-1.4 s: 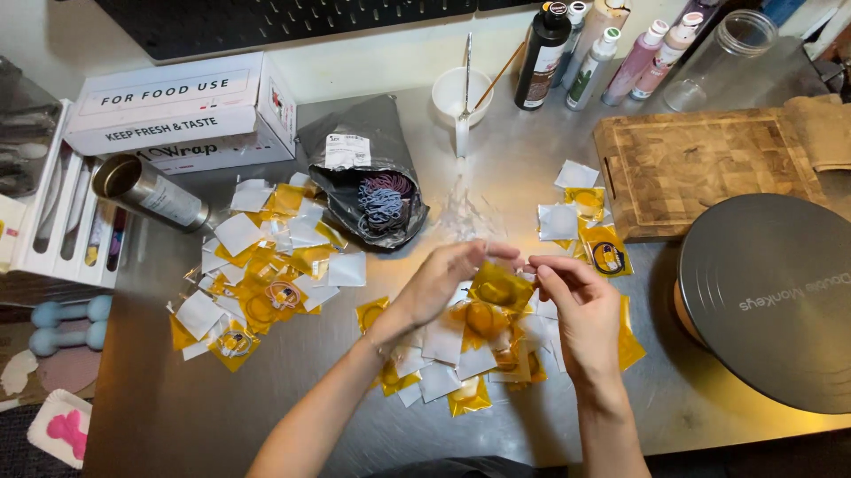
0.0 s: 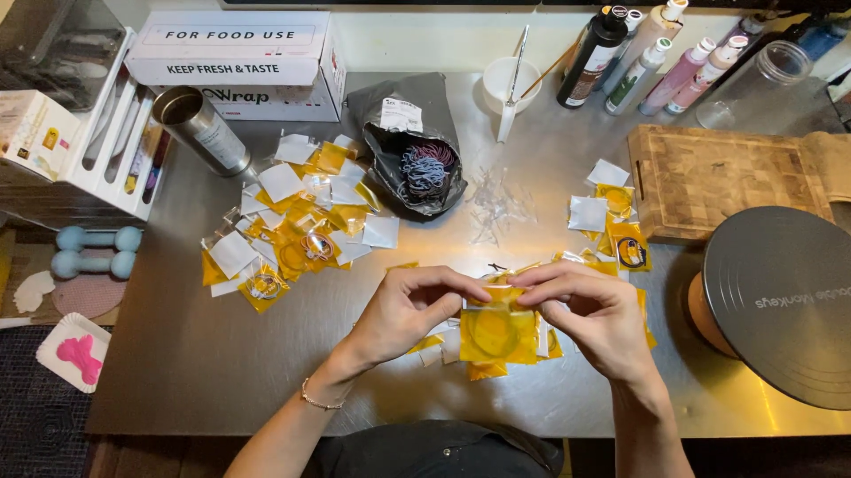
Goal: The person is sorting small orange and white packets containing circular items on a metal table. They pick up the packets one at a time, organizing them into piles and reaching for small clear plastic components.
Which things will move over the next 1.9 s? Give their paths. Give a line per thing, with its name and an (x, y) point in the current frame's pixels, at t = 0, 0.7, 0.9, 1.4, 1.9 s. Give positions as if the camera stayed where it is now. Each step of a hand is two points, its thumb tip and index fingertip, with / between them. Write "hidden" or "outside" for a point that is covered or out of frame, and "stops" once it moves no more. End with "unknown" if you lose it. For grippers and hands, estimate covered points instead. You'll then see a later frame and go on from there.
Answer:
orange packet with circular item: (497, 332) (489, 331) (472, 330) (440, 341) (495, 296)
left hand: (461, 300)/(483, 295) (452, 304)/(473, 304) (467, 314)/(462, 306) (430, 346)/(411, 326) (261, 291)/(225, 295)
right hand: (538, 305)/(526, 300) (532, 312)/(513, 300) (518, 309)/(499, 299) (461, 346)/(456, 315) (502, 295)/(511, 273)

